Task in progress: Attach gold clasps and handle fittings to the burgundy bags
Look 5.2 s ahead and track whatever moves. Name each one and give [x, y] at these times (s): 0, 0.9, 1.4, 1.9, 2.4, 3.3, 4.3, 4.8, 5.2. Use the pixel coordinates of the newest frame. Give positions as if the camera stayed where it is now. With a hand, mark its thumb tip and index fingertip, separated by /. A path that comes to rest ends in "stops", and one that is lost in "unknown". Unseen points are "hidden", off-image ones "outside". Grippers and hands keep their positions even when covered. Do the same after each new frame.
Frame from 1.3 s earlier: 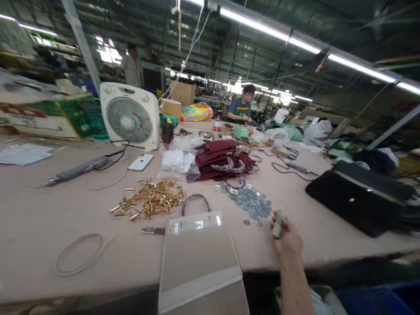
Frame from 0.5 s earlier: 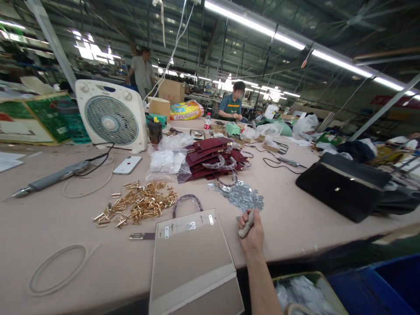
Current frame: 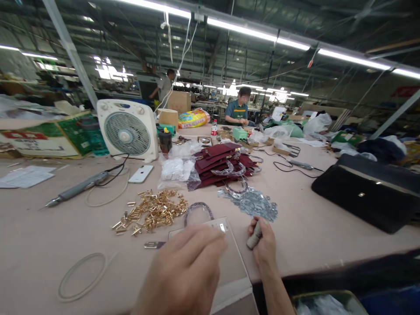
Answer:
grey cylindrical pressing tool: [255, 235] [235, 226] [232, 233] [226, 231] [227, 224] [224, 223] [225, 228] [226, 225] [205, 239]
left hand: [213, 259]/[226, 251] [220, 237]/[225, 229] [220, 237]/[223, 229] [219, 237]/[222, 229] [225, 240]/[222, 223] [226, 239]/[222, 227] [224, 247]/[218, 221] [202, 248]/[201, 234] [197, 242]/[201, 236]
right hand: [260, 220]/[255, 219] [247, 205]/[244, 216] [248, 219]/[241, 233] [239, 217]/[233, 231] [240, 203]/[235, 215] [232, 202]/[229, 214] [237, 208]/[233, 220] [233, 201]/[230, 211] [218, 217]/[212, 234]

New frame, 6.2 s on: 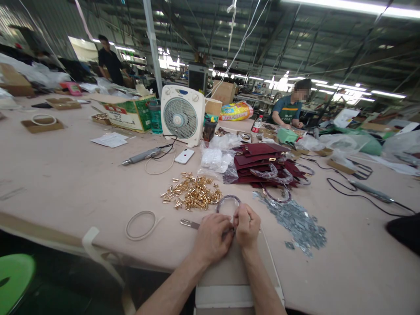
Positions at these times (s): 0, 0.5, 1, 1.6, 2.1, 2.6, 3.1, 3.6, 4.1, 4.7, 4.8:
grey cylindrical pressing tool: [236, 223] [239, 219] [236, 219] [246, 225] [242, 225] [243, 229] [245, 235] [233, 239] [231, 240] [235, 233] [240, 231]
left hand: [232, 234]/[236, 229] [232, 233]/[232, 229] [231, 230]/[233, 227] [233, 241]/[234, 234] [231, 239]/[233, 234] [232, 238]/[234, 231] [237, 248]/[236, 228] [237, 244]/[239, 230] [236, 248]/[237, 229] [237, 248]/[236, 232] [240, 249]/[237, 231]
right hand: [242, 206]/[236, 220] [248, 193]/[244, 206] [239, 197]/[236, 212] [252, 199]/[248, 212] [249, 206]/[244, 223] [249, 216]/[246, 235] [260, 222]/[255, 238] [240, 230]/[236, 245] [249, 233]/[242, 248] [248, 213]/[242, 227] [254, 210]/[247, 223]

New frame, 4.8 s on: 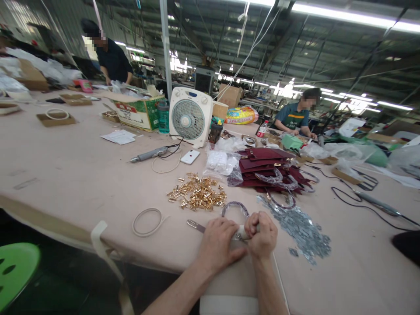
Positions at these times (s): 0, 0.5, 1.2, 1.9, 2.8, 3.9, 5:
grey cylindrical pressing tool: [247, 232] [234, 235] [239, 234] [244, 236] [221, 238] [220, 225] [214, 233]
left hand: [244, 250]/[242, 233] [242, 250]/[240, 231] [243, 250]/[239, 236] [218, 235]/[224, 221] [220, 232]/[226, 228] [225, 246]/[226, 228] [220, 246]/[221, 234]
right hand: [261, 212]/[254, 225] [234, 212]/[236, 228] [245, 218]/[244, 236] [255, 223]/[246, 233] [233, 227]/[226, 243] [227, 198]/[224, 209] [220, 211]/[220, 227]

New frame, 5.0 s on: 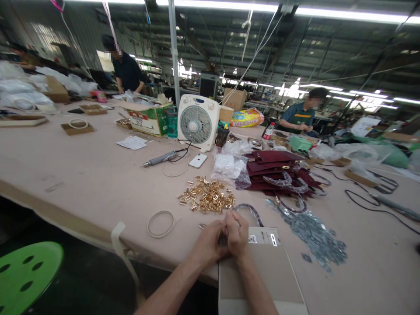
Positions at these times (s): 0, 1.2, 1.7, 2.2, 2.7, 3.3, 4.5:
grey cylindrical pressing tool: [227, 234] hidden [363, 288] stops
long beige tape strip: [122, 252] [122, 252] [126, 263] [125, 265] [152, 278] [233, 264] [229, 263]
left hand: [231, 248]/[232, 236] [219, 233]/[222, 220] [120, 237]/[103, 235] [114, 229]/[112, 237] [173, 238]/[172, 240] [235, 263]/[234, 268] [232, 253]/[231, 260]
right hand: [231, 213]/[231, 229] [336, 253]/[338, 246] [258, 255]/[254, 250] [259, 257]/[254, 252] [259, 257]/[253, 253] [247, 266]/[243, 254] [249, 277]/[243, 279]

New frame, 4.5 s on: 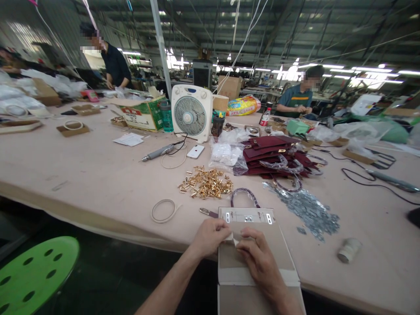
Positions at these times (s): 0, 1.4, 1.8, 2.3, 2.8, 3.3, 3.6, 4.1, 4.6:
long beige tape strip: [226, 239] [227, 244] [225, 239] [221, 244] [219, 248] [215, 249] [207, 252] [220, 244] [219, 243]
left hand: [230, 231]/[229, 237] [231, 245]/[236, 246] [227, 242]/[231, 214] [222, 243]/[231, 216] [225, 241]/[231, 243] [223, 238]/[224, 245] stops
right hand: [245, 249]/[239, 250] [229, 217]/[227, 212] [228, 207]/[226, 208] [229, 241]/[222, 235] [231, 239]/[228, 242] [233, 242]/[227, 243] [238, 257]/[232, 259] [263, 218]/[261, 221] [250, 214]/[250, 219]

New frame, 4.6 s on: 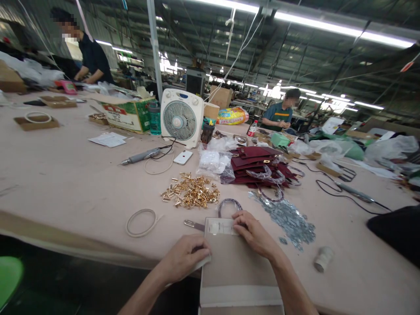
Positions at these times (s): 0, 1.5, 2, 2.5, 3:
long beige tape strip: [203, 261] [208, 264] [205, 262] [204, 260] [175, 285]
left hand: [210, 252]/[210, 260] [206, 261]/[212, 229] [207, 257]/[211, 259] [206, 254]/[208, 258] [206, 253]/[206, 258]
right hand: [236, 225]/[235, 231] [215, 255]/[208, 251] [214, 255]/[211, 258] [212, 253]/[210, 258] [219, 267]/[212, 268]

